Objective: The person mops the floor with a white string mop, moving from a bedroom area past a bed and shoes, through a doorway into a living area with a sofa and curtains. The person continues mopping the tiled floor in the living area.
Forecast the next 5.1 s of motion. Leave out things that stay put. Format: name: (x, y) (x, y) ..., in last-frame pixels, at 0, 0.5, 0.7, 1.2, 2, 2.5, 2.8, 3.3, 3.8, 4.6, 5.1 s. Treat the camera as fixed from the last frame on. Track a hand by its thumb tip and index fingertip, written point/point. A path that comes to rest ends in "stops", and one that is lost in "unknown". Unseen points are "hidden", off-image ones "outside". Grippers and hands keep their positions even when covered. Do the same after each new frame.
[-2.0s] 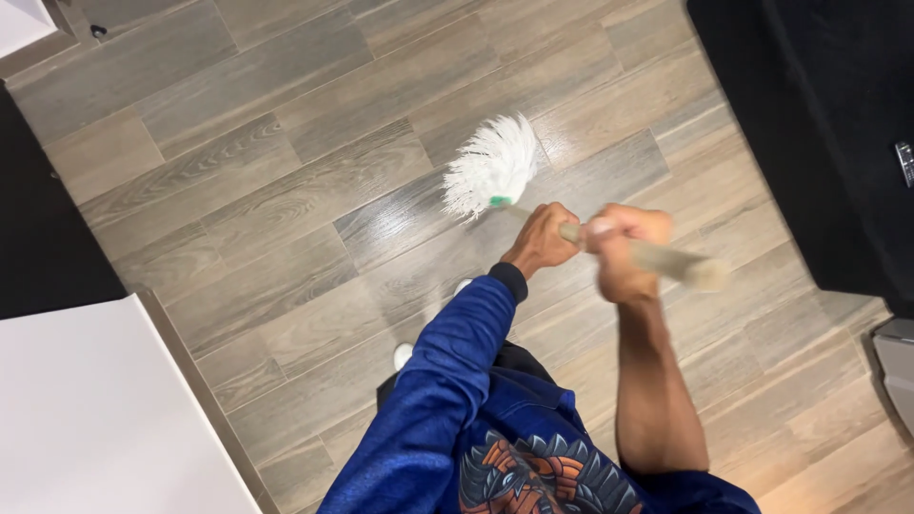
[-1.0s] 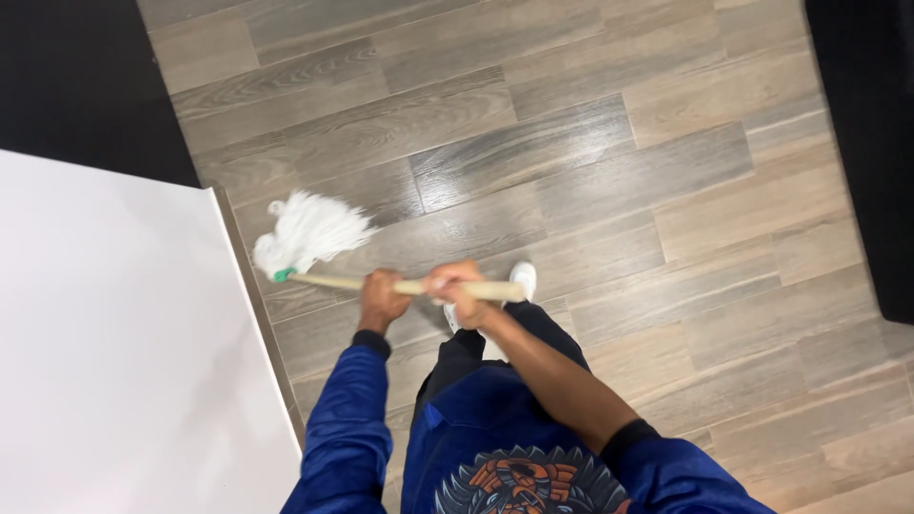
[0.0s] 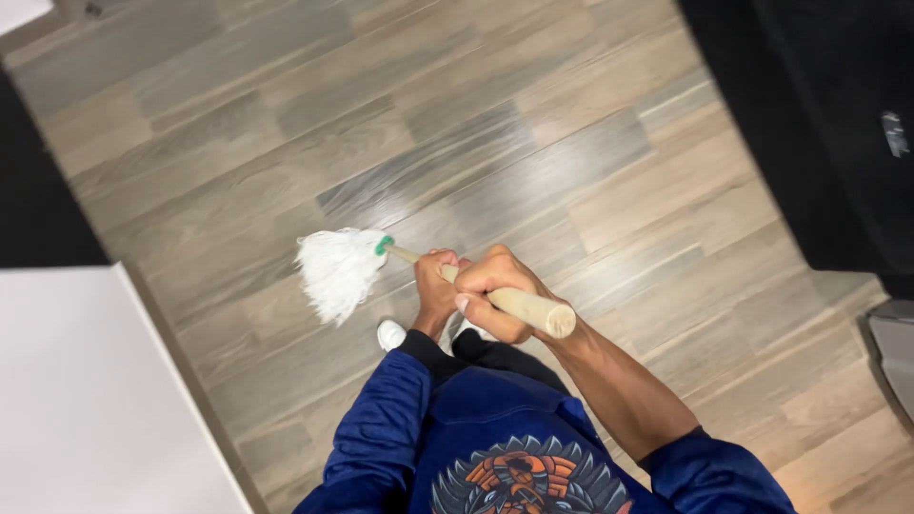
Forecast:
white string mop with wooden handle: (411, 257) (610, 174) (673, 141) (794, 80) outside (828, 146) (724, 181) (608, 248) (741, 217) (775, 235) (571, 312)
left hand: (470, 261)/(457, 276) (617, 223)/(598, 231) (673, 207)/(641, 203) (755, 156)/(740, 153) outside (878, 177)/(838, 175) (774, 198)/(742, 195) (632, 261)/(624, 263) (736, 232)/(737, 231) (801, 252)/(789, 260) (618, 309)/(608, 305)
right hand: (458, 297)/(502, 310) (645, 229)/(680, 259) (713, 188)/(741, 218) (833, 113)/(850, 142) outside outside outside (746, 215)/(753, 242) outside outside (743, 287)/(725, 298)

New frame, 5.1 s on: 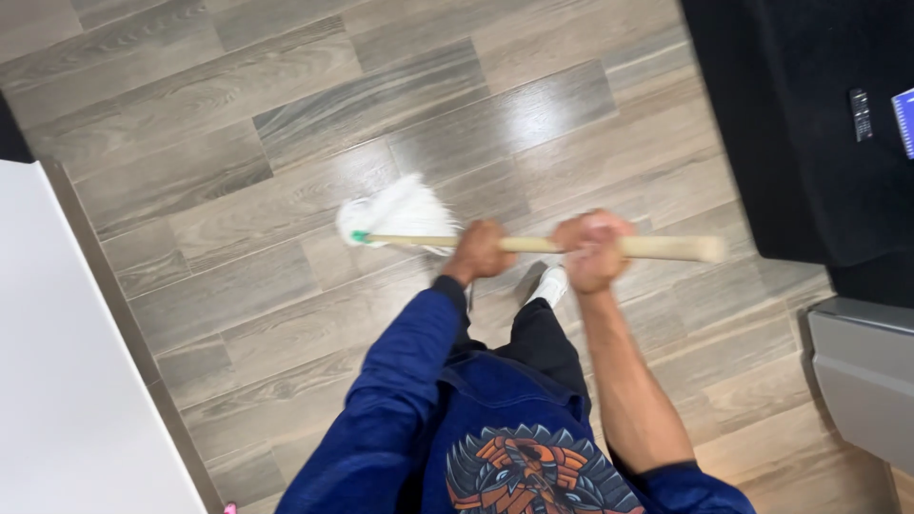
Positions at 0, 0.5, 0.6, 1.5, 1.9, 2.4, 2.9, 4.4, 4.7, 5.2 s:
white string mop with wooden handle: (446, 241) (308, 306) (313, 306) (390, 286) (308, 297) (157, 312) (64, 364) (452, 286) (527, 229) (610, 185)
left hand: (510, 252)/(504, 248) (374, 291)/(374, 301) (382, 290)/(382, 297) (472, 315)/(461, 295) (407, 323)/(402, 296) (271, 313)/(264, 305) (183, 346)/(181, 348) (478, 311)/(456, 314) (524, 265)/(506, 267) (585, 238)/(566, 232)
right hand: (597, 221)/(578, 232) (367, 310)/(390, 331) (367, 321)/(396, 338) (417, 365)/(426, 385) (381, 347)/(393, 382) (187, 337)/(197, 360) (56, 378)/(90, 402) (385, 374)/(397, 407) (445, 284)/(460, 316) (561, 214)/(558, 254)

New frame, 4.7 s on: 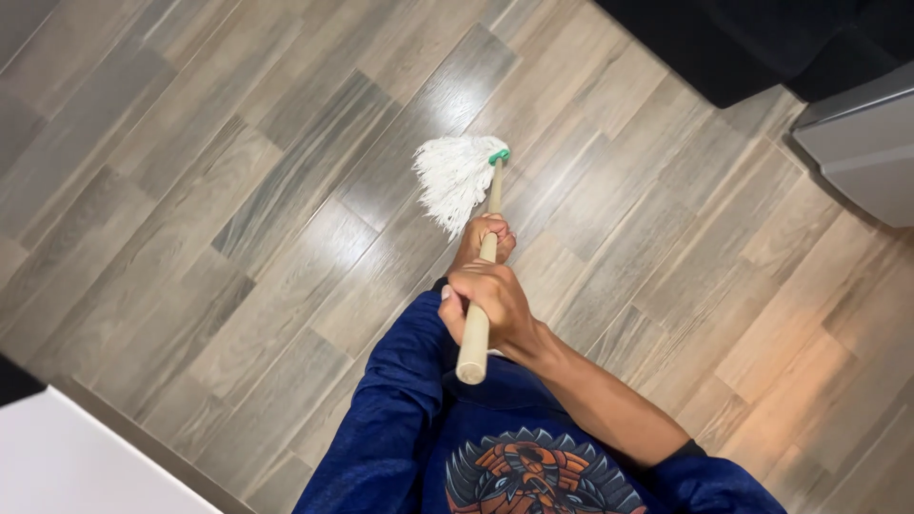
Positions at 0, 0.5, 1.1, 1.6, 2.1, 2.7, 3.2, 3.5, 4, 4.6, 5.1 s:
white string mop with wooden handle: (494, 201) (546, 123) (644, 31) outside (732, 60) (625, 171) (558, 268) (617, 228) (779, 101) (854, 70) (800, 149)
left hand: (513, 235)/(498, 246) (554, 181)/(535, 186) (635, 104)/(619, 105) (738, 57)/(720, 59) (766, 108)/(746, 113) (682, 158)/(653, 162) (589, 236)/(582, 243) (626, 207)/(627, 208) (773, 125)/(755, 143) (829, 136)/(810, 120) (833, 159)/(809, 168)
right hand: (445, 288)/(474, 309) (512, 170)/(530, 206) (634, 62)/(636, 102) outside/(804, 18) (913, 13)/(886, 55) (819, 63)/(808, 97) (654, 176)/(675, 196) (744, 140)/(771, 159) outside outside outside

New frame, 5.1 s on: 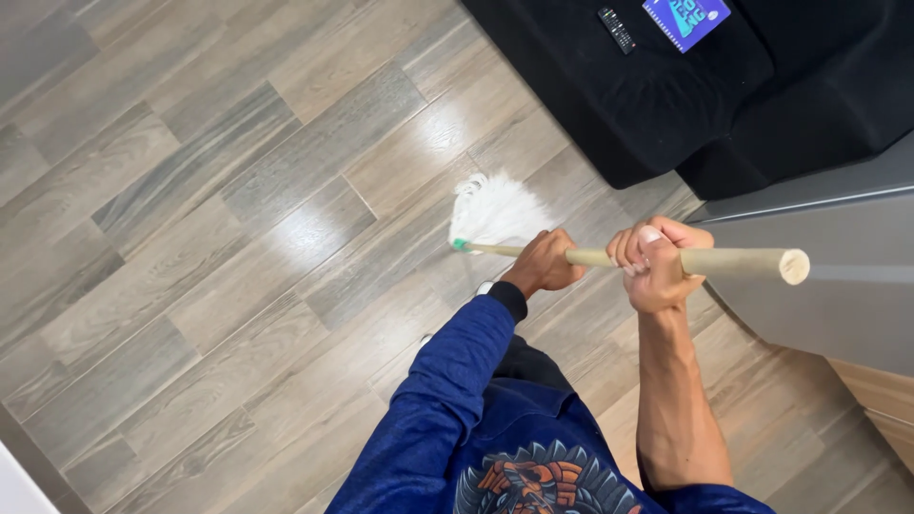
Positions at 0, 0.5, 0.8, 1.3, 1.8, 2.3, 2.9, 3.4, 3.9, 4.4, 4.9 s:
white string mop with wooden handle: (510, 251) (404, 325) (353, 363) (410, 364) (597, 284) (679, 191) (624, 90) (595, 10) outside outside outside
left hand: (581, 267)/(565, 270) (480, 317)/(473, 322) (423, 349)/(423, 350) (469, 342)/(465, 343) (636, 295)/(629, 299) (682, 243)/(674, 247) (631, 158)/(621, 162) (614, 82)/(607, 89) outside outside outside
right hand: (644, 230)/(649, 269) (518, 311)/(529, 335) (443, 350)/(444, 368) (494, 355)/(516, 376) (744, 319)/(758, 353) (794, 257)/(774, 294) (720, 142)/(705, 175) (701, 28)/(690, 67) outside outside outside

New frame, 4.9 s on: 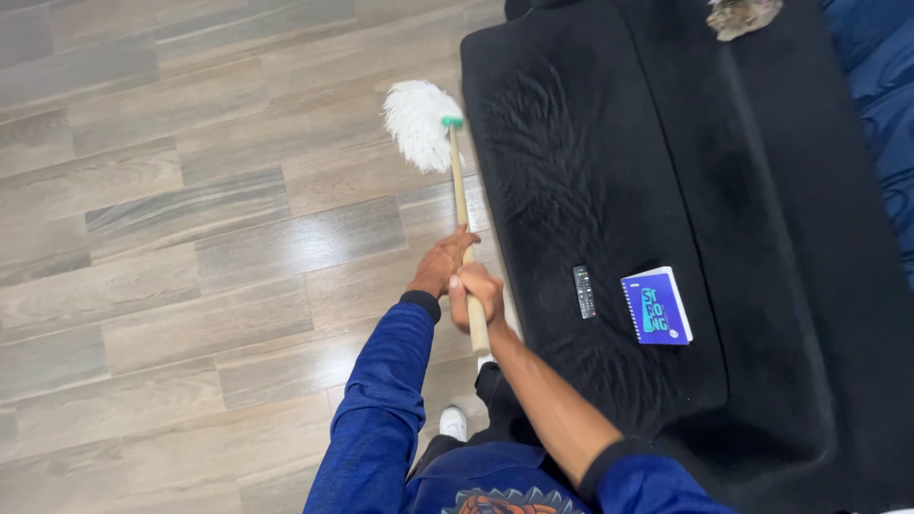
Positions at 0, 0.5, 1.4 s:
white string mop with wooden handle: (461, 207) (453, 306) (472, 509)
left hand: (474, 258)/(482, 239) (480, 334)/(486, 315) (525, 490)/(525, 474)
right hand: (453, 274)/(464, 301) (466, 408)/(476, 440) outside

